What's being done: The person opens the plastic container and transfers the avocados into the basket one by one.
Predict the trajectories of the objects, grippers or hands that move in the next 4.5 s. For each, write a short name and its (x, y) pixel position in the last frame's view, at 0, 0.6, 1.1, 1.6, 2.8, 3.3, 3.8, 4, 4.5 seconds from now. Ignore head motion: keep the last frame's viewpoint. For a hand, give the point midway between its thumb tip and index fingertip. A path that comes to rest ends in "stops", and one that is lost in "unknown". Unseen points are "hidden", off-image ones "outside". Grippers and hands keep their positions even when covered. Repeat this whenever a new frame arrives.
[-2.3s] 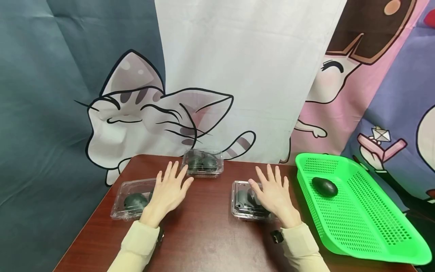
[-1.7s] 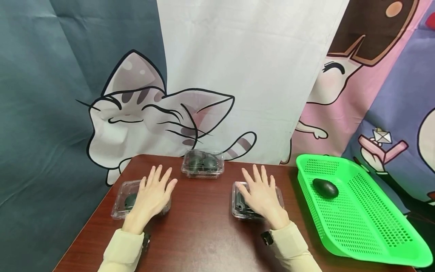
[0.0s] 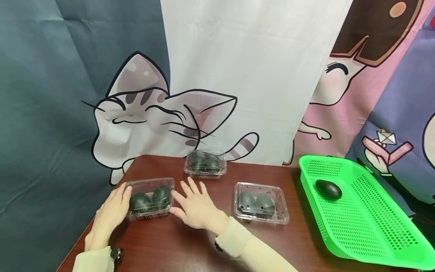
left hand: (125, 187) (119, 190) (119, 199) (120, 201) unknown
right hand: (169, 201) (147, 210) (135, 214) (121, 218) (117, 221) (119, 207) (121, 210) (125, 211) (147, 207)

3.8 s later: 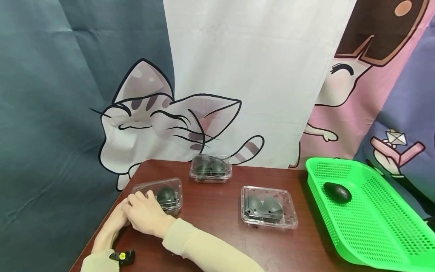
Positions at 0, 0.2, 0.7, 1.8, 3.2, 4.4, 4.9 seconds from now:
clear plastic clamshell container: (156, 197) (157, 197) (155, 200) (153, 205) (155, 196) stops
right hand: (128, 214) (131, 216) (153, 212) (157, 190) (157, 157) (160, 166) (147, 182)

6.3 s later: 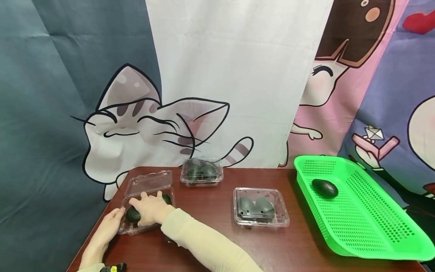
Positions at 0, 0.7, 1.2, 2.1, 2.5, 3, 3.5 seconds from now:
dark green avocado: (137, 214) (135, 209) (142, 204) (184, 191) (212, 168) (249, 149) (281, 150)
right hand: (131, 218) (128, 213) (137, 208) (181, 193) (208, 170) (246, 150) (279, 151)

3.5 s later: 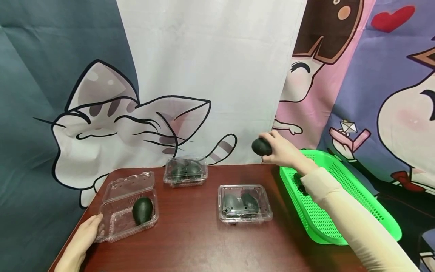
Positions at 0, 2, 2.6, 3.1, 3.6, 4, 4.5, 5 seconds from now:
dark green avocado: (263, 147) (326, 181) (327, 186) (328, 190) (327, 197) stops
right hand: (261, 147) (327, 182) unknown

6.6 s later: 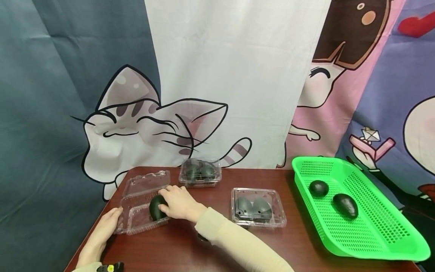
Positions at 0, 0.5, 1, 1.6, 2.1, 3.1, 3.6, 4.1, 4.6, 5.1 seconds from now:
dark green avocado: (158, 207) (155, 207) (153, 208) (149, 208) (148, 206) (183, 181) (222, 170) (271, 161) (314, 170) (322, 187)
right hand: (156, 202) (148, 206) (144, 212) (140, 212) (141, 209) (175, 184) (216, 173) (267, 161) (309, 170) (320, 189)

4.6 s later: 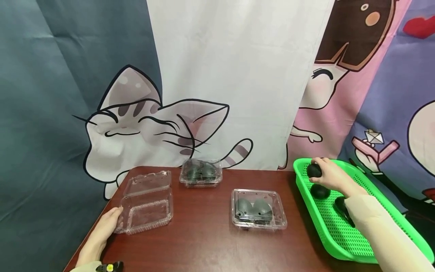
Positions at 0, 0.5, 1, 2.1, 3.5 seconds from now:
dark green avocado: (315, 172) (324, 189) (321, 196) (326, 203) hidden
left hand: (119, 214) (119, 214) (119, 215) (118, 213) (130, 180)
right hand: (310, 172) (321, 191) (317, 198) (316, 199) (270, 173)

